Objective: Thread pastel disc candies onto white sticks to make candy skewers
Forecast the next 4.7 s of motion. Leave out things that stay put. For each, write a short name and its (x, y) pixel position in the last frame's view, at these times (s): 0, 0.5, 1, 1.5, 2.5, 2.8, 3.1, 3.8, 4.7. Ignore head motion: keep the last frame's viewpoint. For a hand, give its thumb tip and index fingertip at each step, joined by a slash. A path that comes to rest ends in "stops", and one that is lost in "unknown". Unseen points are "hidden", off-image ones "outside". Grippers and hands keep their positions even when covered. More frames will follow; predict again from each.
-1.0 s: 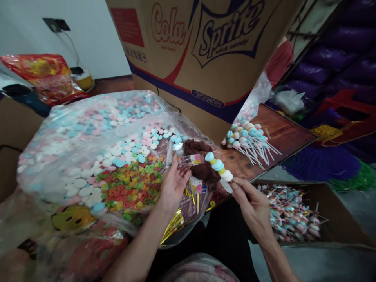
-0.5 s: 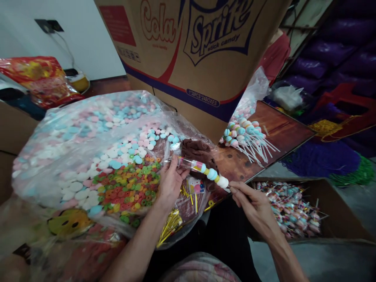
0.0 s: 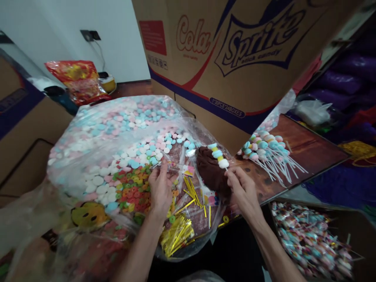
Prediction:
pastel candy skewer: (219, 156) (209, 142) (251, 156) (196, 142) (192, 141) (190, 164) (180, 169) (196, 158) (194, 179)
clear printed candy wrapper: (180, 168) (179, 174) (181, 177) (180, 175) (172, 177) (165, 180) (167, 181) (183, 180) (176, 178)
brown cloth: (210, 170) (209, 168) (226, 174) (222, 166) stops
blue disc candy: (212, 146) (198, 135) (190, 134) (182, 134) (179, 184) (179, 184) (181, 183) (187, 178) (180, 172)
left hand: (168, 160)/(167, 163) (171, 161)/(173, 164) (171, 162)/(171, 163) (169, 161)/(171, 163) (180, 164)/(179, 170) (170, 162)/(171, 173) (170, 163)/(169, 171) (193, 172)/(197, 171) (183, 165)/(184, 164)
right hand: (226, 172)/(226, 177) (213, 156)/(214, 156) (235, 164)/(239, 163) (200, 154)/(200, 154) (192, 158)/(193, 159) (191, 179)/(195, 182) (189, 184)/(187, 186) (197, 176)/(204, 181) (204, 192)/(200, 197)

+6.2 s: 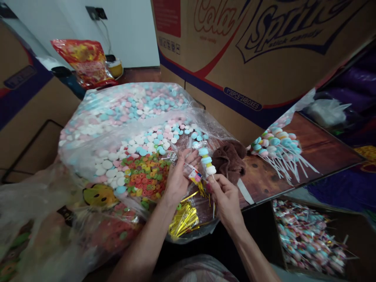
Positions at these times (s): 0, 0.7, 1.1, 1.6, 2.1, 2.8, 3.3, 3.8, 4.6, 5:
pastel candy skewer: (207, 161) (227, 153) (228, 152) (233, 148) (231, 148) (226, 175) (225, 178) (227, 178) (227, 182) (228, 179)
clear printed candy wrapper: (191, 170) (201, 167) (203, 166) (207, 163) (207, 163) (200, 160) (197, 160) (198, 162) stops
blue disc candy: (203, 152) (227, 141) (231, 140) (237, 136) (235, 135) (223, 162) (220, 168) (222, 168) (222, 173) (223, 169)
left hand: (182, 148)/(190, 149) (187, 154)/(185, 159) (187, 154)/(185, 160) (187, 153)/(189, 156) (194, 156)/(191, 158) (187, 152)/(186, 157) (188, 152)/(186, 155) (189, 153)/(187, 156) stops
right hand: (211, 177)/(209, 183) (213, 169)/(215, 173) (219, 167)/(220, 177) (224, 163)/(226, 178) (223, 163)/(224, 177) (237, 196)/(232, 204) (242, 200)/(235, 193) (240, 197)/(234, 199) (248, 196)/(241, 193) (247, 195)/(242, 195)

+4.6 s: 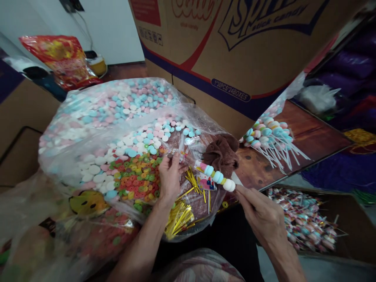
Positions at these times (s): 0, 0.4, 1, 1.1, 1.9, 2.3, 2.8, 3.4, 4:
right hand: (240, 191)/(233, 188) (239, 190)/(234, 189) (236, 188)/(233, 188) (235, 189)/(233, 189) (238, 190)/(231, 188) (240, 187)/(233, 185) (239, 186)/(232, 185) (248, 188)/(235, 182) (239, 186)/(230, 185)

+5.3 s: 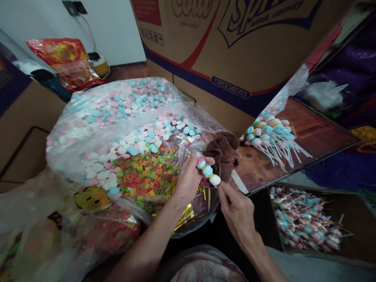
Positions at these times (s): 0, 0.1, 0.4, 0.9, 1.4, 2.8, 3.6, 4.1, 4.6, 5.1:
pastel candy skewer: (208, 172) (207, 171) (209, 170) (205, 171) (206, 170) (198, 171) (201, 168) (200, 172) (202, 168) (203, 170)
left hand: (197, 151)/(205, 156) (199, 152)/(206, 158) (207, 154)/(216, 163) (198, 140)/(203, 147) (198, 144)/(205, 155) (187, 144)/(195, 151) (192, 145)/(199, 153) (194, 146)/(199, 155) (197, 147)/(201, 156) (200, 150)/(203, 160)
right hand: (220, 187)/(216, 191) (219, 188)/(215, 192) (214, 182)/(211, 193) (215, 184)/(214, 196) (213, 184)/(211, 195) (211, 187)/(203, 188) (208, 185)/(205, 166) (208, 185)/(202, 170) (211, 180)/(206, 167) (215, 183)/(205, 169)

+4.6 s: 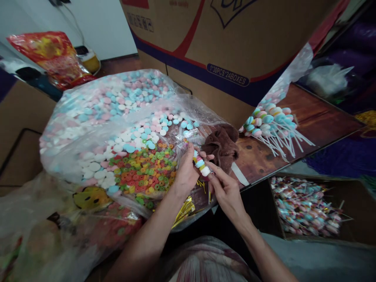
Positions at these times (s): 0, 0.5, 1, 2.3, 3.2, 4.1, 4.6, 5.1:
pastel candy skewer: (200, 163) (202, 164) (202, 164) (205, 155) (211, 154) (211, 153) (198, 150) (197, 154)
clear printed candy wrapper: (193, 153) (195, 154) (196, 155) (203, 151) (210, 152) (210, 151) (198, 150) (197, 154)
left hand: (194, 141)/(199, 151) (198, 144)/(202, 154) (197, 143)/(201, 153) (208, 147)/(215, 154) (211, 153)/(209, 158) (211, 154)/(208, 162) (207, 151)/(207, 155) (211, 167)/(217, 169)
right hand: (210, 174)/(205, 161) (214, 177)/(204, 163) (211, 178)/(207, 162) (215, 167)/(216, 166) (221, 174)/(217, 172) (218, 172)/(214, 169) (214, 185)/(215, 194) (209, 183)/(209, 193)

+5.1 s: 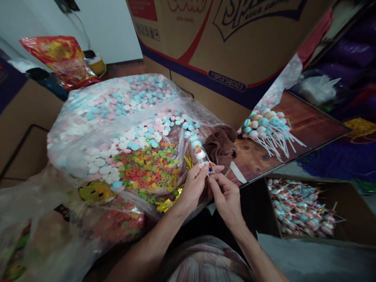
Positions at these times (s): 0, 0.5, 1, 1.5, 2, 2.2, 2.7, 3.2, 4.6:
pastel candy skewer: (199, 150) (170, 161) (174, 159) (177, 158) (182, 150) (182, 149) (203, 156) (216, 161) (232, 156)
clear printed candy wrapper: (199, 150) (170, 161) (174, 158) (177, 157) (182, 148) (182, 147) (203, 155) (217, 159) (232, 155)
gold twist tie: hidden hidden hidden (198, 171) (196, 168) (195, 167) (192, 166) (206, 179) (235, 182)
left hand: (212, 162)/(218, 165) (181, 179)/(186, 173) (178, 172)/(182, 171) (181, 171)/(180, 172) (183, 165)/(182, 168) (184, 163)/(182, 166) (200, 170)/(196, 171) (210, 176)/(205, 179) (233, 165)/(236, 170)
right hand: (210, 178)/(210, 188) (183, 183)/(182, 200) (203, 180)/(200, 179) (205, 174)/(203, 178) (203, 172)/(202, 176) (205, 170)/(203, 175) (198, 171)/(202, 176) (210, 176)/(212, 176) (241, 175)/(238, 180)

